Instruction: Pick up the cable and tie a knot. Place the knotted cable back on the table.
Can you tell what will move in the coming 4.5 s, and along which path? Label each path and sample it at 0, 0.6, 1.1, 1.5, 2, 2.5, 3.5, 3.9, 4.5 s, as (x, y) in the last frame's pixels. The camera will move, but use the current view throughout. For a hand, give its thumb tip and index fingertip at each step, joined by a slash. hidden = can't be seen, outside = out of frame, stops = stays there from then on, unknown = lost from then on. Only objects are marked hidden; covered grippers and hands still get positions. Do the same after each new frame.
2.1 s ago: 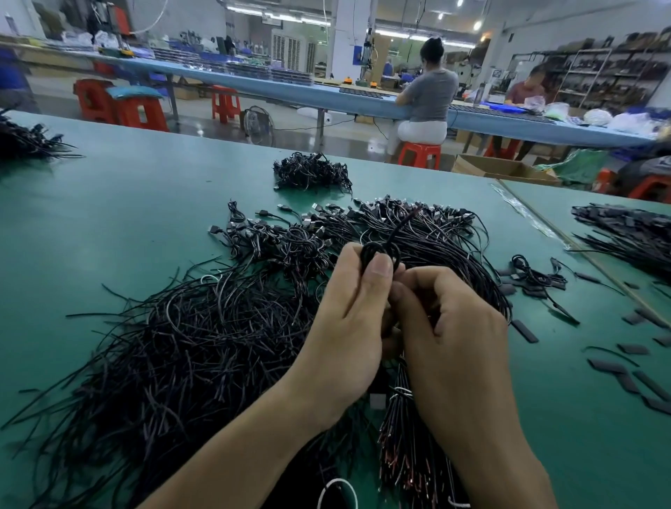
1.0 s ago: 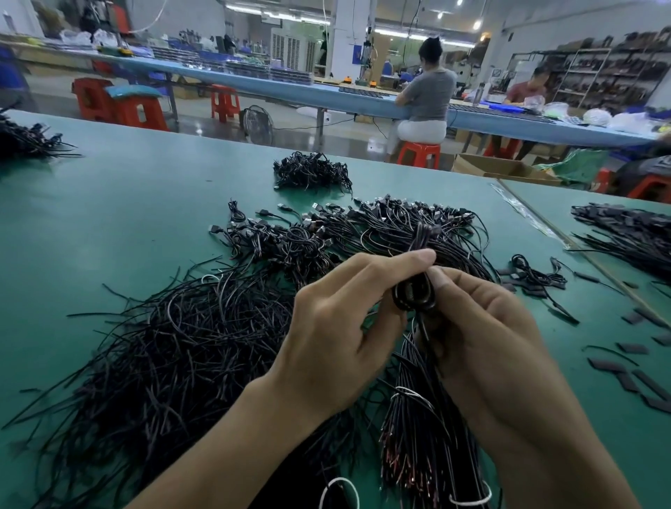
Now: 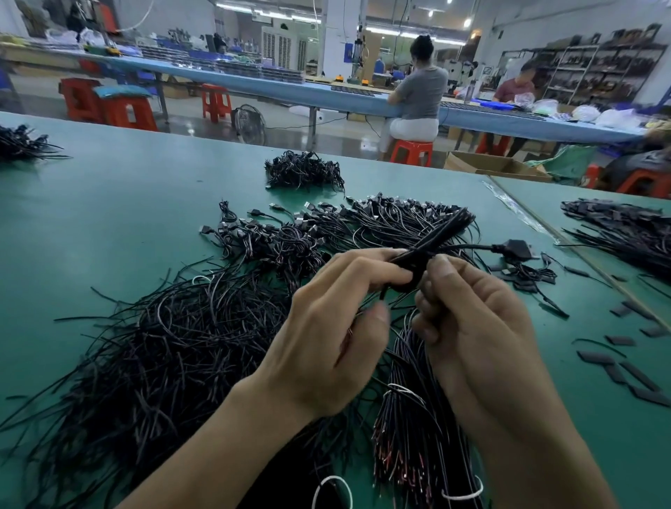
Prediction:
black USB cable: (419, 258) (371, 294) (395, 270) (380, 283) (379, 302) (403, 273) hidden hidden hidden
black USB cable: hidden hidden hidden hidden hidden hidden (354, 313) (379, 256) (377, 286)
left hand: (381, 292)/(405, 272) (377, 247)/(381, 257) (417, 307)/(382, 268) (382, 278)/(365, 268) (400, 280)/(372, 264) (393, 295)/(395, 286) (350, 345)/(362, 334) (316, 220)/(284, 258) (400, 292)/(373, 289)
right hand: (424, 255)/(425, 283) (379, 291)/(369, 313) (406, 277)/(398, 295) (384, 286)/(374, 298) (383, 286)/(371, 298) (405, 281)/(396, 298) (362, 308)/(358, 322) (495, 281)/(490, 296) (396, 278)/(380, 281)

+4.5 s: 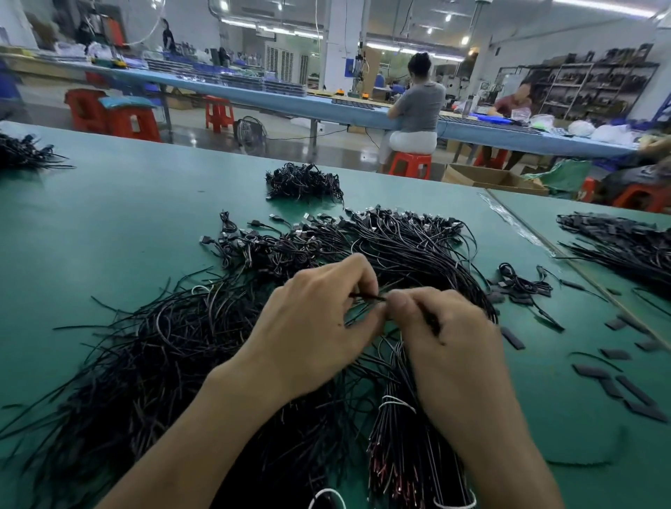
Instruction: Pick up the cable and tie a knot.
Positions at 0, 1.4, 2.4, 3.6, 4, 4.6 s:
black USB cable: (372, 298) (383, 313) (348, 322) (361, 344) (356, 337) (314, 264)
left hand: (395, 305)/(369, 302) (386, 279)/(380, 351) (383, 269)/(355, 341) (391, 287)/(340, 342) (369, 281)/(393, 320) (309, 227)/(323, 292)
right hand: (391, 291)/(376, 293) (386, 302)/(389, 323) (408, 289)/(398, 298) (385, 319)/(395, 323) (366, 305)/(381, 312) (331, 372)/(327, 367)

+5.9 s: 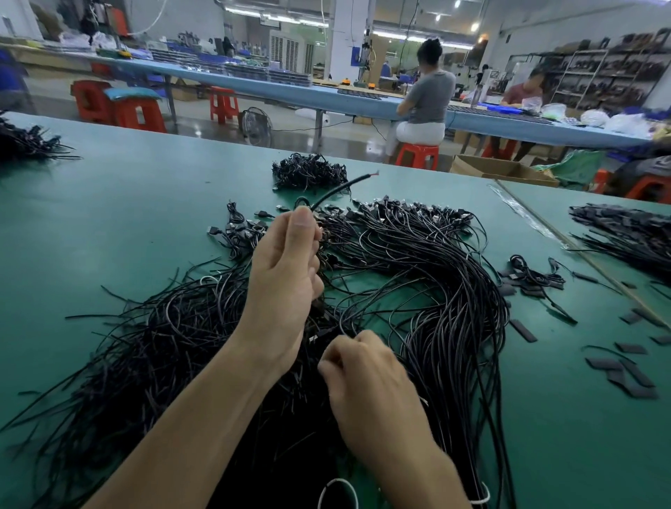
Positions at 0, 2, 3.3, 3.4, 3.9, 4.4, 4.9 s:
black USB cable: (310, 215) (375, 264) (373, 331) (371, 334) (373, 340) (384, 332) (388, 353)
left hand: (304, 209)/(321, 240) (365, 234)/(384, 304) (377, 258)/(385, 334) (372, 250)/(365, 337) (392, 335)/(391, 344) (401, 349)/(410, 371) (390, 353)/(399, 368)
right hand: (318, 347)/(319, 354) (378, 290)/(372, 284) (360, 339)/(367, 298) (363, 326)/(368, 309) (386, 345)/(387, 301) (396, 338)/(384, 329) (386, 343)/(383, 339)

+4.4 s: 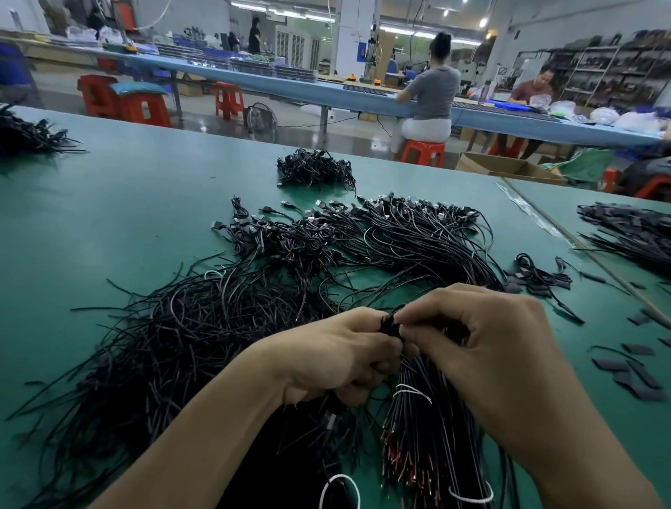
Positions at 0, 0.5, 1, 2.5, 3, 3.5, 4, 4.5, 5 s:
black USB cable: (389, 327) (392, 350) (388, 316) (409, 258) (421, 267) (415, 266) (415, 283) (415, 273) (420, 275)
left hand: (405, 346)/(415, 367) (394, 349)/(404, 364) (409, 292)/(407, 311) (424, 269)/(436, 256) (422, 267)/(436, 267) (418, 293)/(413, 273) (378, 254)/(410, 242) (423, 319)/(402, 269) (403, 301)/(407, 298)
right hand: (400, 334)/(389, 324) (390, 339)/(387, 335) (408, 299)/(411, 311) (419, 274)/(454, 276) (428, 275)/(470, 277) (421, 287)/(453, 288) (413, 291)/(452, 292) (424, 289)/(471, 295) (416, 288)/(458, 305)

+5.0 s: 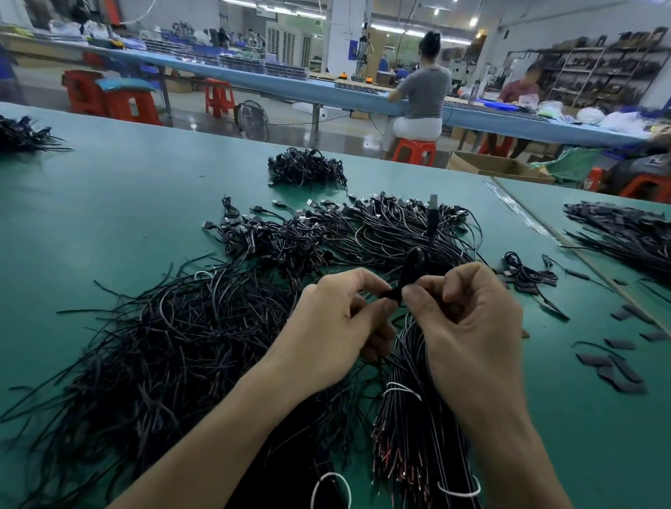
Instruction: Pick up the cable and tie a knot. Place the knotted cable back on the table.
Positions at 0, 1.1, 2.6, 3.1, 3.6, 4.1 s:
black USB cable: hidden (377, 305) (395, 303) (359, 314) (380, 282) (334, 354)
left hand: (393, 301)/(396, 298) (371, 315)/(387, 303) (359, 268)/(315, 302) (366, 310)/(339, 317) (348, 279)/(297, 315) (336, 240)/(351, 286)
right hand: (405, 288)/(445, 305) (379, 306)/(408, 309) (470, 318)/(489, 358) (366, 320)/(355, 302) (438, 290)/(418, 313) (343, 359)/(330, 383)

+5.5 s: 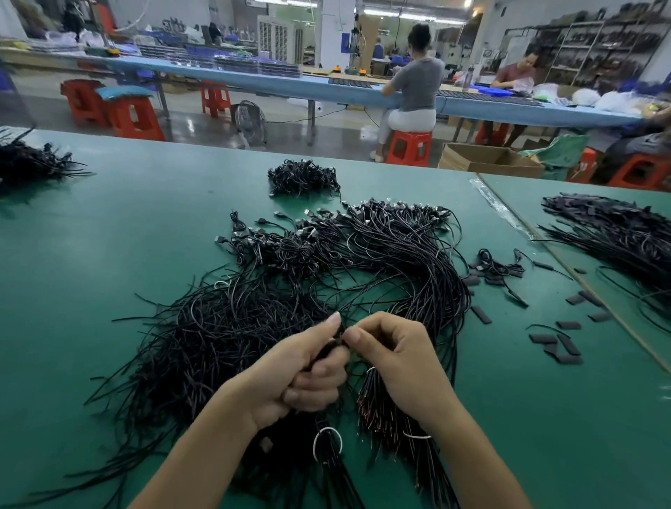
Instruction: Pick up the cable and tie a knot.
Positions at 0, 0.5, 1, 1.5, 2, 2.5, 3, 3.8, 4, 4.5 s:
black USB cable: (330, 348) (333, 358) (317, 390) (329, 360) (277, 304) (286, 311) (339, 328) (325, 342) (325, 379) (327, 391)
black twist tie: hidden hidden hidden hidden hidden (341, 334) (329, 297) hidden hidden hidden
left hand: (344, 314)/(319, 371) (339, 318)/(352, 352) (352, 334)/(324, 381) (338, 309)/(358, 366) (272, 271)/(291, 314) (277, 289)/(299, 329) (338, 311)/(357, 304) (325, 299)/(331, 349) (337, 358)/(339, 363) (378, 406)/(370, 382)
right hand: (344, 330)/(345, 341) (334, 361)/(340, 381) (335, 357)/(353, 357) (332, 324)/(344, 328) (331, 363)/(325, 349) (338, 346)/(340, 328) (348, 304)/(348, 300) (332, 361)/(328, 368) (332, 359)/(322, 368) (331, 361)/(329, 370)

